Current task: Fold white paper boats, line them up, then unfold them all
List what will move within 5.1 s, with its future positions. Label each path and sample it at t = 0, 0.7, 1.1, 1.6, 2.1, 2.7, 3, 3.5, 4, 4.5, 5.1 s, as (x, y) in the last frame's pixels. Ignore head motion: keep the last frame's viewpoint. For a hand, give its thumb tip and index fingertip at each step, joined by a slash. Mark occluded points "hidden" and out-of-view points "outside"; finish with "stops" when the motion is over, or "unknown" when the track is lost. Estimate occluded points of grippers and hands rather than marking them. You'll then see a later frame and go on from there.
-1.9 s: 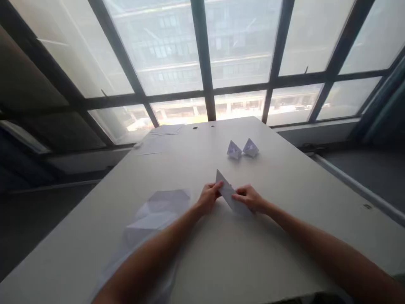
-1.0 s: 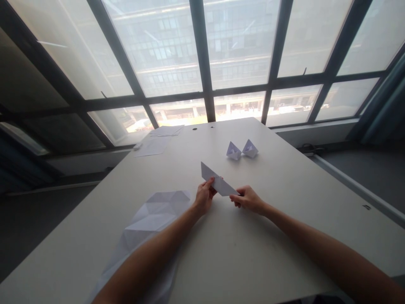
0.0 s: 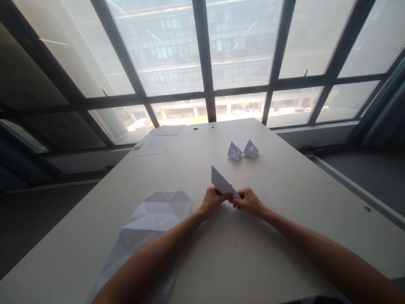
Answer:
white paper boat: (225, 186) (221, 188) (230, 178) (224, 186) (230, 204) (233, 199) (233, 201) (233, 199) (233, 195) stops
left hand: (233, 195)/(232, 194) (210, 176)/(216, 179) (228, 188)/(222, 175) (227, 189)/(226, 179) (232, 191)/(232, 187) (233, 195)/(234, 196) (234, 196)/(234, 198) (234, 194)/(234, 197) (233, 195)/(237, 194) stops
right hand: (229, 199)/(233, 205) (231, 202)/(234, 212) (235, 197)/(238, 203) (231, 190)/(234, 199) (231, 196)/(226, 187) (236, 192)/(232, 193) (234, 193)/(236, 197) (234, 192)/(236, 195) (234, 191)/(232, 191) stops

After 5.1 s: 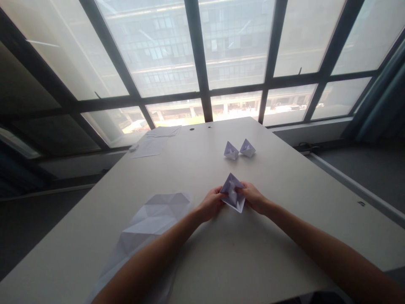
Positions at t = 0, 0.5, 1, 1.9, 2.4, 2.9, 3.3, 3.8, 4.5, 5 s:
white paper boat: (234, 193) (231, 192) (244, 182) (265, 144) (265, 147) stops
creased white paper sheet: (147, 235) (147, 235) (147, 235) (147, 235) (147, 235) (147, 235) (172, 235) (212, 227) (229, 201) (229, 202)
left hand: (230, 196)/(233, 192) (230, 193)/(231, 188) (221, 184)/(225, 181) (223, 183)/(225, 180) (225, 184)/(228, 183) (241, 202)/(244, 206) (268, 267)/(268, 268) (241, 207)/(246, 205) (226, 204)/(223, 186) (222, 201)/(217, 182)
right hand: (233, 189)/(233, 189) (233, 187)/(237, 191) (246, 179)/(248, 183) (264, 142)/(268, 137) unknown

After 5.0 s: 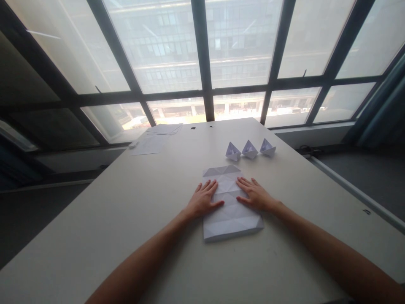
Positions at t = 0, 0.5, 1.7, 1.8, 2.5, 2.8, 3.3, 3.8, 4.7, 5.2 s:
creased white paper sheet: (229, 203) (229, 202) (230, 196) (230, 194) (230, 197) (230, 198) (232, 200) (229, 197) stops
left hand: (224, 203)/(219, 183) (222, 199)/(221, 186) (216, 186)/(214, 183) (216, 185)/(215, 187) (218, 187)/(212, 176) (215, 190)/(217, 181) (231, 208)/(233, 192) (231, 207)/(228, 188) unknown
right hand: (238, 198)/(236, 181) (239, 197)/(237, 185) (246, 183)/(251, 185) (248, 181)/(253, 183) (247, 182)/(253, 169) (246, 185)/(252, 168) (239, 194)/(233, 180) (232, 202)/(234, 184) unknown

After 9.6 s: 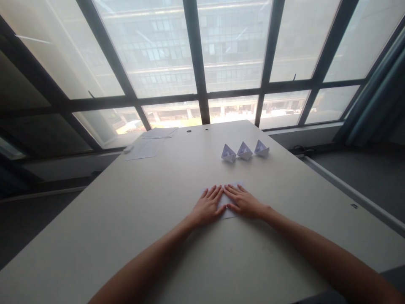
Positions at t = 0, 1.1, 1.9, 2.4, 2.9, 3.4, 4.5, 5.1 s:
right hand: (228, 206)/(223, 189) (229, 202)/(228, 186) (229, 202)/(227, 186) (234, 194)/(234, 182) (236, 192)/(236, 181) (230, 202)/(226, 187) (234, 194)/(233, 182) (232, 196)/(230, 184)

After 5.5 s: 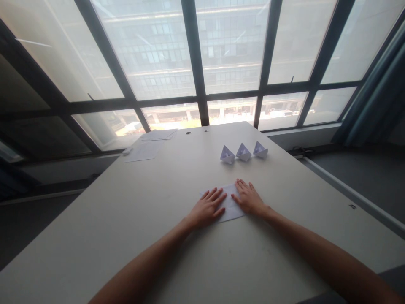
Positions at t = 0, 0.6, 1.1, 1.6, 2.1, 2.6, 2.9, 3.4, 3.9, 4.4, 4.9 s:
creased white paper sheet: (228, 203) (229, 204) (230, 204) (229, 207) (222, 210) (221, 211) (222, 210) (223, 208) (222, 205) (220, 208) (219, 206)
right hand: (233, 195)/(235, 182) (238, 189)/(236, 181) (240, 185)/(239, 175) (234, 194)/(228, 194) (230, 212)/(223, 208) (227, 219)/(222, 197) (227, 217)/(222, 195) (229, 208)/(226, 191) (245, 186)/(239, 178) (229, 209)/(222, 194) (229, 209)/(222, 194)

